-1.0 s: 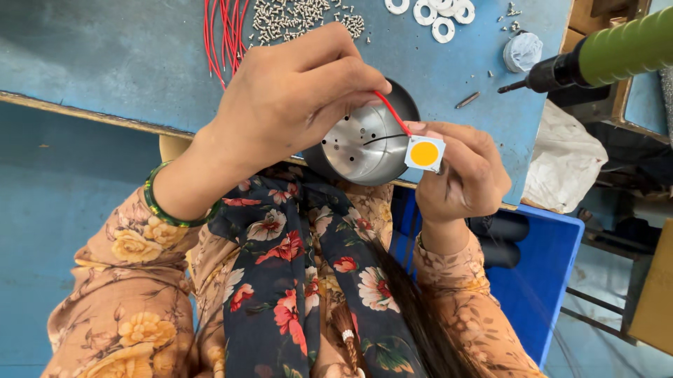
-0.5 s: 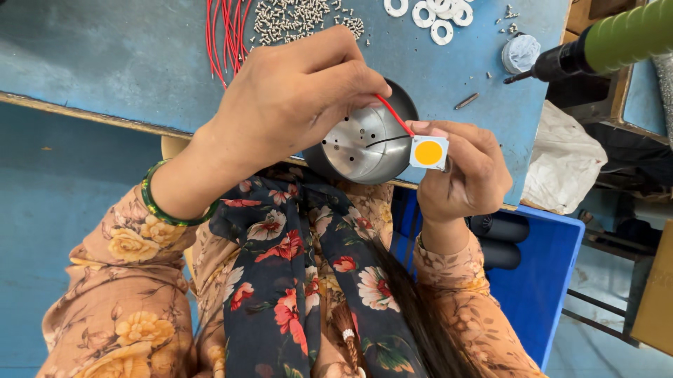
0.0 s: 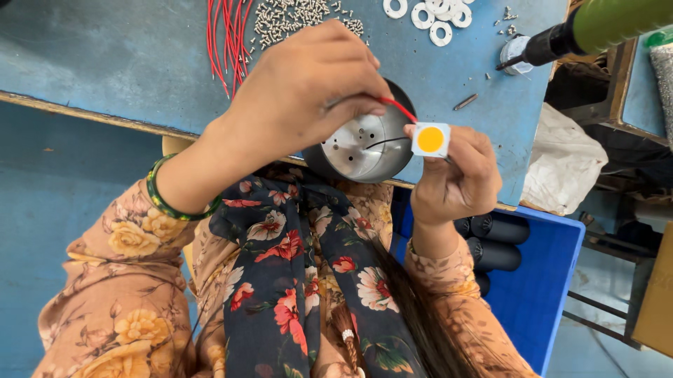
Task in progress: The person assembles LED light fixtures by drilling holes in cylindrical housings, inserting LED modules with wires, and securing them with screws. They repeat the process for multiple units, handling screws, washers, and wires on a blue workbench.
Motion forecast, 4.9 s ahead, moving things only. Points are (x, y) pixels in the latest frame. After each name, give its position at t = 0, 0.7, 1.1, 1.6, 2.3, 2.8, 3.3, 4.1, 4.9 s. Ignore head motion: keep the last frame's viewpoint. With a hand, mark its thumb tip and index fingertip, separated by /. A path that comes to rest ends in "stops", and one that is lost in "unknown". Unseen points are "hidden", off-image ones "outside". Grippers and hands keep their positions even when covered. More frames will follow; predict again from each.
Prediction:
black cylindrical housing with silver interior: (361, 132) (359, 132) (369, 92) (370, 71) stops
LED module with red and black wires: (430, 140) (410, 138) (421, 66) (403, 87) (407, 112) (414, 106) (424, 94) (398, 78) (397, 76)
left hand: (372, 107)/(371, 94) (374, 117)/(372, 102) (363, 89)/(354, 81) (354, 82)/(348, 65) (354, 82)/(345, 68) (354, 82)/(342, 70) (359, 73)/(345, 64) (350, 79)/(345, 54) (351, 72)/(347, 58)
right hand: (425, 140)/(441, 133) (429, 154)/(433, 138) (444, 44)/(438, 37) (439, 58)/(445, 54) (440, 95)/(452, 92) (416, 103)/(433, 96) (412, 108)/(435, 106) (406, 94)/(417, 92) (411, 90)/(419, 88)

